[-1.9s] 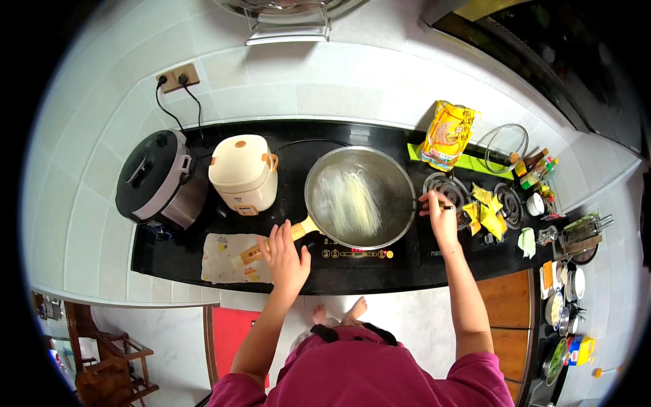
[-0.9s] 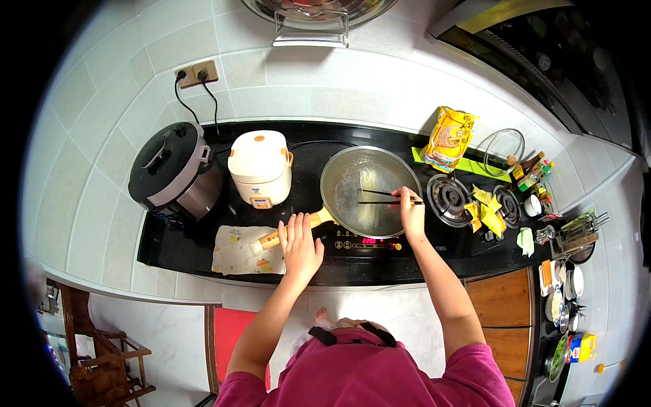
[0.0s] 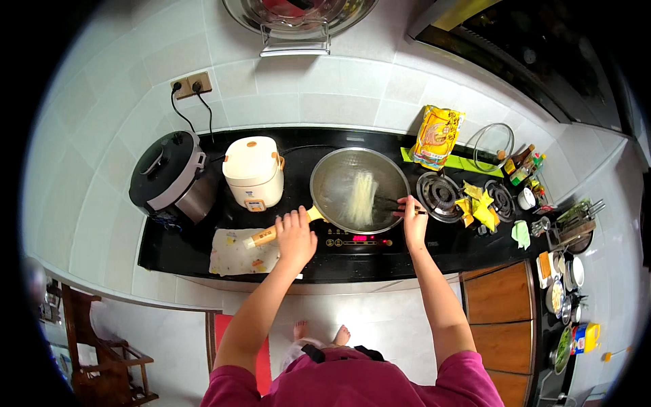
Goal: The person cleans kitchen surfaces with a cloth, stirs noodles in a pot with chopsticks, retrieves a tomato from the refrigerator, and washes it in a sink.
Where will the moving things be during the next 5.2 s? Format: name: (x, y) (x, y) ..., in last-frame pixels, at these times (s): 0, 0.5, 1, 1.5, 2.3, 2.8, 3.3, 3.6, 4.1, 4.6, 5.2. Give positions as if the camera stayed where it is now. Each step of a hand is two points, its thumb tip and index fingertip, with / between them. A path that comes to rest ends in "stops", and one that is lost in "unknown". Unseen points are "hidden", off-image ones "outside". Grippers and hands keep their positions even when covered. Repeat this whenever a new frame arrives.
black chopsticks: (398, 207) (366, 193) (380, 210) (407, 211) (369, 193) (367, 195) (390, 203) (385, 204) (380, 196) (371, 201) (374, 213)
bundle of pale noodles: (362, 197) (348, 186) (369, 198) (361, 197) (345, 183) (347, 184) (362, 196) (369, 200) (367, 196) (355, 200) (356, 199)
right hand: (409, 196)/(399, 202) (392, 189)/(379, 193) (398, 202)/(390, 207) (425, 201)/(415, 208) (395, 188)/(382, 191) (383, 186)/(375, 191) (399, 191)/(397, 199) (393, 188)/(392, 195) (386, 189)/(383, 192) (392, 188)/(381, 196) (383, 202)/(383, 208)

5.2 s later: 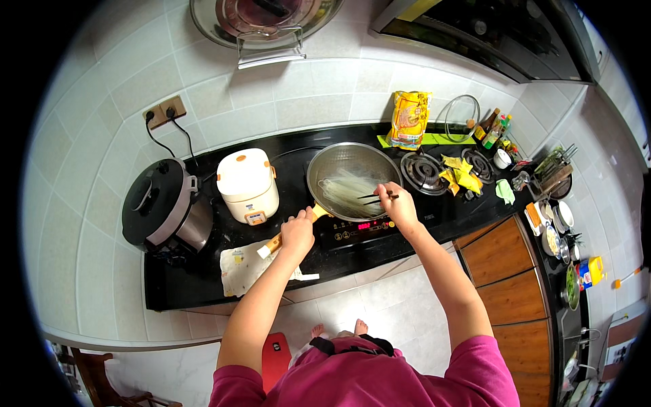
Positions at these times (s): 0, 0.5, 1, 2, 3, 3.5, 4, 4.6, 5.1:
black chopsticks: (376, 197) (375, 211) (372, 215) (375, 214) hidden hidden hidden hidden hidden
left hand: (306, 226)/(307, 208) (305, 227)/(306, 208) (309, 230)/(303, 204) (402, 249)/(406, 243) outside outside outside unknown
right hand: (380, 187)/(380, 193) (374, 216)/(376, 214) (373, 226)/(375, 218) (417, 252)/(420, 249) outside outside outside unknown

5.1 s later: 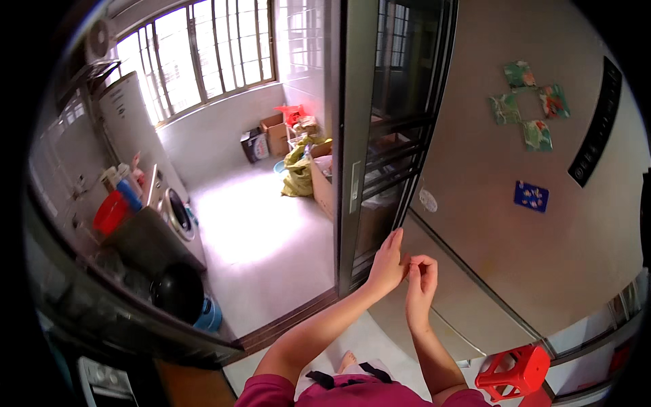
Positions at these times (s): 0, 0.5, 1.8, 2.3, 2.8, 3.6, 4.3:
upper refrigerator door: (529, 168) (534, 172) (584, 391) (589, 389) hidden hidden hidden
clear crisper drawer: hidden hidden (523, 219) (521, 229) (509, 242) stops
clear plastic bag of tomatoes: hidden hidden hidden (504, 184) (504, 184) (499, 227) (490, 217)
left hand: (405, 256)/(397, 229) (431, 210)/(428, 198) (512, 185)/(516, 187) (507, 206)/(508, 204) (488, 242)/(502, 251) (496, 216)/(495, 219) (487, 213)/(475, 209)
right hand: (413, 266)/(412, 261) (434, 250)/(437, 243) unknown

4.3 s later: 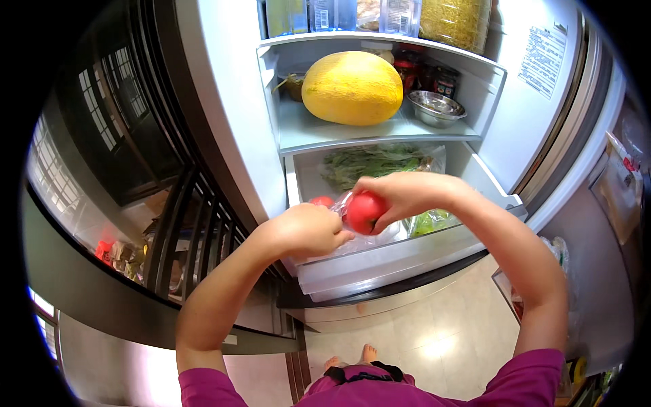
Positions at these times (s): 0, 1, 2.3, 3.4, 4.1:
upper refrigerator door: (605, 229) (605, 229) (605, 229) (615, 316) hidden
red tomato: (365, 211) (344, 191) (429, 336) hidden hidden
left hand: (344, 236)/(323, 241) (299, 178)/(363, 175) (393, 302)/(447, 324) unknown
right hand: (380, 229)/(362, 197) (401, 243)/(411, 215) (554, 283)/(586, 274) (585, 386)/(586, 377) outside

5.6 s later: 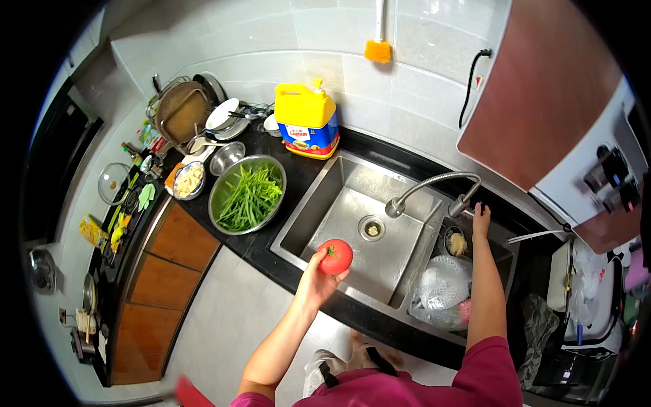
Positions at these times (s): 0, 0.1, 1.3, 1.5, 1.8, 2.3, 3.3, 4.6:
red tomato: (335, 256) (332, 250) (377, 231) (376, 238) (375, 234) (375, 232) (377, 232) (378, 240)
left hand: (323, 249)/(332, 243) (324, 242)/(330, 238) (374, 219)/(382, 223) (373, 226)/(380, 230) (373, 228)/(381, 228) (373, 223)/(380, 224) (378, 218)/(385, 224) (380, 225)/(388, 235)
right hand: (481, 203)/(481, 209) (474, 201)/(474, 209) (381, 224)/(383, 227) (382, 231)/(384, 233) (381, 227)/(384, 227) (381, 224)/(382, 223) (384, 229)/(388, 227) (381, 236)/(385, 231)

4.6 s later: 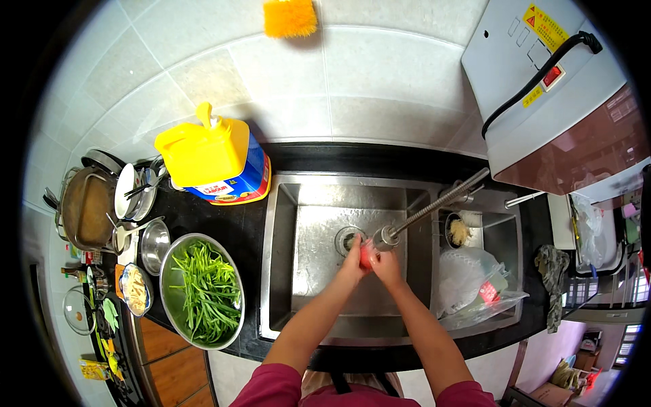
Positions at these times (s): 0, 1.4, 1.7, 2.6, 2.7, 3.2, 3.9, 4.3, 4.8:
red tomato: (366, 254) hidden (356, 243) (362, 243) (361, 243) (364, 240) (360, 244) (366, 255) (363, 249)
left hand: (360, 234)/(373, 240) (358, 236)/(361, 240) (359, 235)/(358, 236) (365, 234)/(361, 234) (366, 235)/(361, 235) (370, 235)/(357, 229) (367, 239)/(353, 232) (362, 239)/(370, 243) (364, 238)/(361, 234)
right hand: (369, 252)/(370, 244) (366, 239)/(370, 238) (366, 236)/(369, 239) stops

